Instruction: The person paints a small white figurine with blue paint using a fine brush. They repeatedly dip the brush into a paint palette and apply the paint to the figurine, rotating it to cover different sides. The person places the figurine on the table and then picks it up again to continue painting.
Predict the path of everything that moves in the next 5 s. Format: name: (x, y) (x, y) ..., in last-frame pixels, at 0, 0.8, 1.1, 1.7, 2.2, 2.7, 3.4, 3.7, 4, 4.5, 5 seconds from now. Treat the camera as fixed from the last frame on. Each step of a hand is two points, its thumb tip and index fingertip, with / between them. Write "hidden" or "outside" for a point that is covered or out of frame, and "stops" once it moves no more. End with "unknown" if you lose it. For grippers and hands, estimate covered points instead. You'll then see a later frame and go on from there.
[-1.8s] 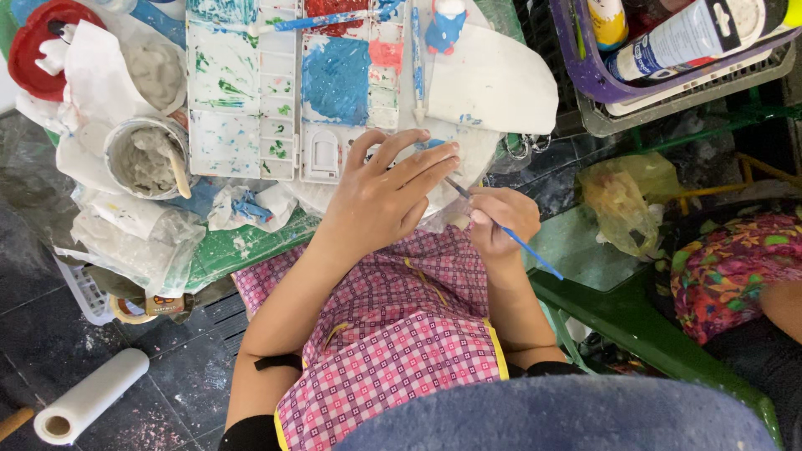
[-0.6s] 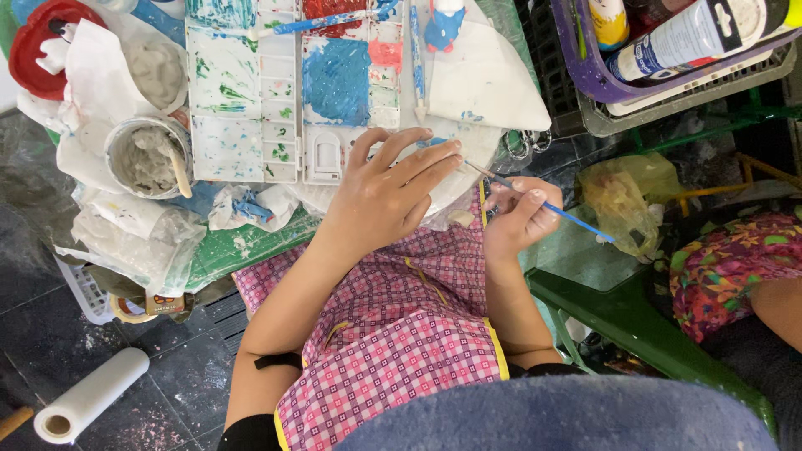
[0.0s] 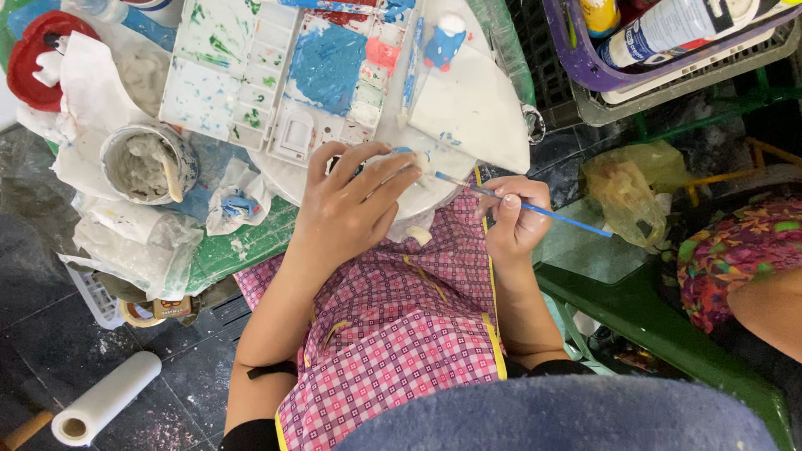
fine blue paintbrush: (521, 204) (484, 208) (440, 223) (425, 193) (387, 198) (384, 187) (388, 193) (513, 188) (554, 103) (563, 117) (556, 138)
blue and white figurine: (409, 160) (386, 176) (365, 172) (322, 157) (298, 138) stops
left hand: (393, 190)/(414, 171) (365, 201)/(376, 187) (363, 198)/(357, 186) (315, 180)/(304, 162) (289, 152)/(280, 125) (288, 144)/(276, 118) (288, 147)/(274, 123) (284, 146)/(273, 123) (286, 150)/(276, 125) stops
right hand: (510, 196)/(506, 189) (466, 194)/(462, 191) (415, 206)/(417, 206) (391, 190)/(397, 180) (354, 185)/(364, 178) (348, 171)/(358, 166) (355, 172)/(365, 173) (466, 146)/(477, 143) (520, 88)/(514, 100) (534, 99)/(525, 112) (539, 118)/(523, 124)

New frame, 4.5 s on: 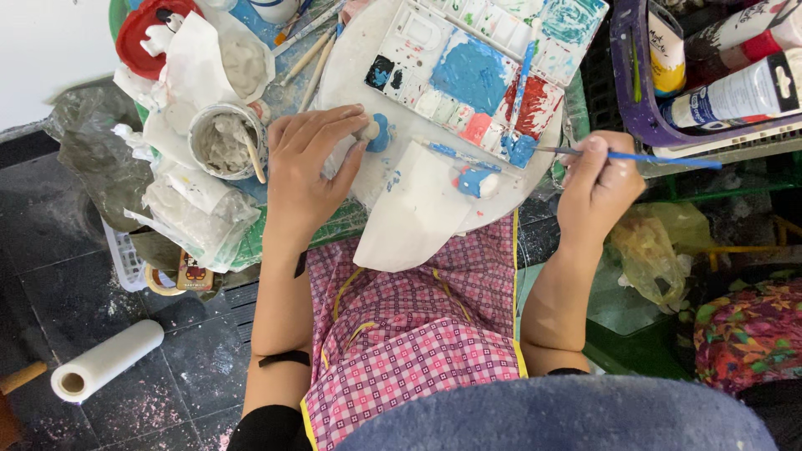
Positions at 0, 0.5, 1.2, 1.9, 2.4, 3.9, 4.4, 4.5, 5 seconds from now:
fine blue paintbrush: (620, 155) (611, 173) (435, 206) (440, 195) (437, 196) (439, 210) (431, 219) (434, 224) (438, 217)
blue and white figurine: (373, 132) (373, 132) (368, 135) (370, 135) (369, 136) (366, 144) (365, 148) stops
left hand: (361, 146)/(361, 120) (361, 146)/(359, 123) (357, 148)/(354, 123) (360, 150)/(358, 127) (359, 150)/(356, 126) (347, 155)/(352, 133) (346, 155)/(353, 137) stops
right hand: (596, 134)/(583, 145) (598, 153)/(579, 156) (407, 191)/(412, 182) (415, 177)/(411, 172) (415, 177)/(407, 176) (414, 186)/(406, 178) (409, 194)/(403, 186) (410, 196)/(402, 189) (418, 193)/(409, 185)

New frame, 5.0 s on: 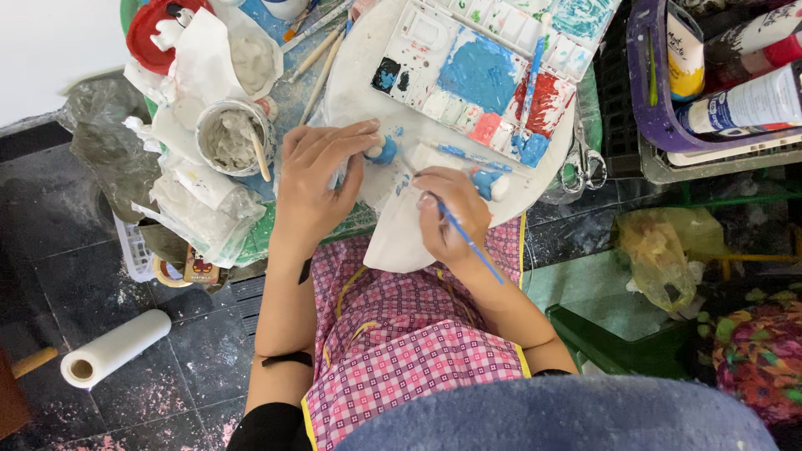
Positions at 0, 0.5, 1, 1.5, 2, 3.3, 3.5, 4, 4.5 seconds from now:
fine blue paintbrush: (450, 217) (452, 229) (442, 230) (455, 220) (442, 219) (433, 227) stops
round white turntable: (450, 110) (450, 110) (450, 110) (450, 110) (450, 110) (445, 110) (441, 113) (433, 119) (433, 119)
right hand: (430, 192)/(422, 184) (425, 200)/(417, 195) (418, 202)/(409, 196) (425, 194)/(417, 186) (423, 192)/(417, 182) (414, 204)/(407, 198) (415, 210)/(407, 204) stops

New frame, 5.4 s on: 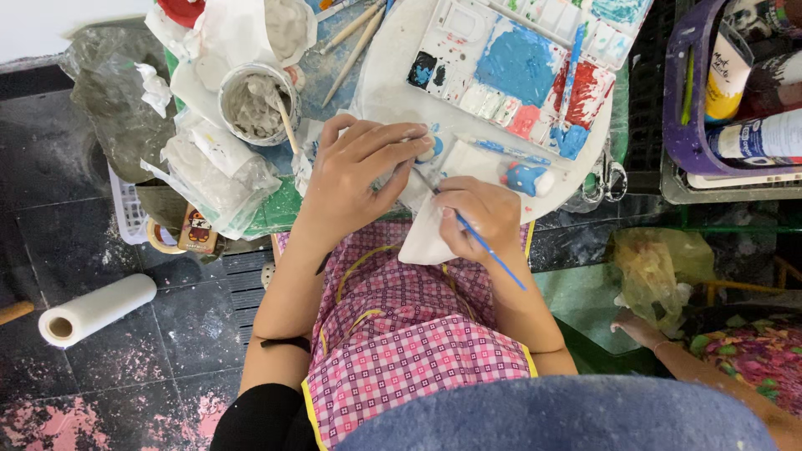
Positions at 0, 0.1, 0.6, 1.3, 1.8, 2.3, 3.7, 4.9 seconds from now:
fine blue paintbrush: (466, 225) (466, 223) (485, 219) (496, 213) (494, 205) (502, 207) (494, 213) (500, 217)
right hand: (450, 204)/(445, 201) (449, 201)/(444, 196) (462, 192)/(458, 192) (473, 185)/(462, 184) (471, 180)/(466, 182) (477, 182)/(465, 178) (469, 187)/(461, 183) (468, 187)/(462, 187)

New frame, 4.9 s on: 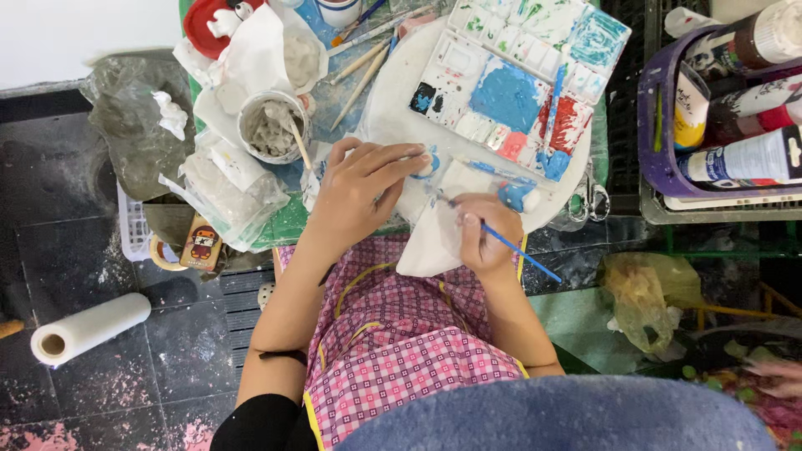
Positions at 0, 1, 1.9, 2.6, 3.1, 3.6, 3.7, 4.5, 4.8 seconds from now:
fine blue paintbrush: (494, 233) (495, 227) (520, 238) (506, 260) (502, 261) (517, 252) (526, 232) (521, 209) (521, 210)
blue and white figurine: (426, 164) (426, 167) (442, 177) (459, 190) (460, 191) (457, 196) (457, 196) (470, 200) (459, 210)
left hand: (404, 177)/(423, 162) (405, 181)/(423, 164) (418, 190)/(438, 175) (431, 205)/(460, 190) (429, 206)/(458, 193) (411, 245)/(419, 216) (406, 251)/(411, 222) (402, 243)/(409, 217) (419, 236)/(418, 191)
right hand: (464, 205)/(459, 205) (475, 202)/(469, 201) (493, 217)/(490, 217) (476, 232)/(482, 231) (480, 237)/(484, 234) (495, 234)/(509, 231) (475, 225)/(511, 226) (475, 212)/(510, 210) (472, 210)/(509, 198)

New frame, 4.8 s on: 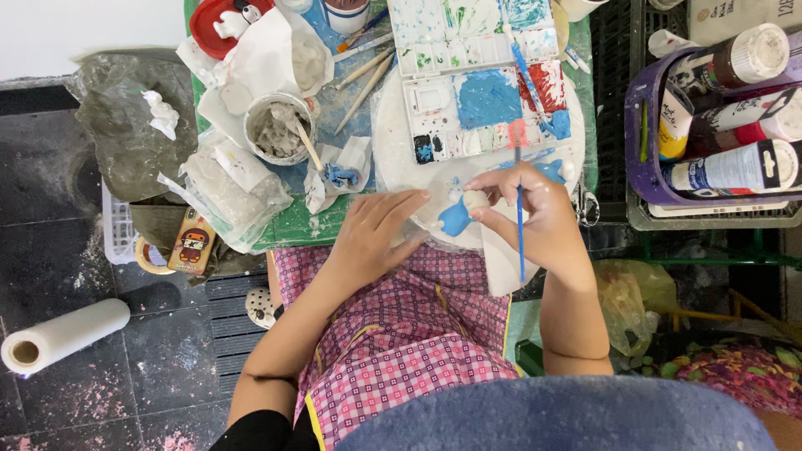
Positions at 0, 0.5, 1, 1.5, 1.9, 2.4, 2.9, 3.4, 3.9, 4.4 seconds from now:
fine blue paintbrush: (520, 213) (495, 198) (501, 185) (613, 146) (637, 131) (625, 133) (639, 131) (645, 133) (549, 244) (551, 255)
blue and white figurine: (461, 213) (446, 231) (426, 225) (428, 209) (428, 205) (432, 206) (433, 206) (433, 206) (436, 208) (439, 210)
left hand: (421, 238)/(423, 194) (431, 262)/(448, 203) (420, 255)/(419, 193) (429, 238)/(419, 181) (431, 232)/(421, 179) (435, 233)/(426, 181) (436, 232)/(425, 181) (436, 233)/(427, 180) (440, 236)/(429, 181) (442, 238)/(431, 183)
right hand: (473, 213)/(510, 202) (455, 221)/(487, 205) (474, 183)/(473, 179) (595, 139)/(603, 140) (603, 116)/(608, 119) (601, 117)/(604, 117) (602, 114)/(605, 118) (623, 117)/(618, 120) (514, 233)/(511, 229) (512, 241)/(508, 237)

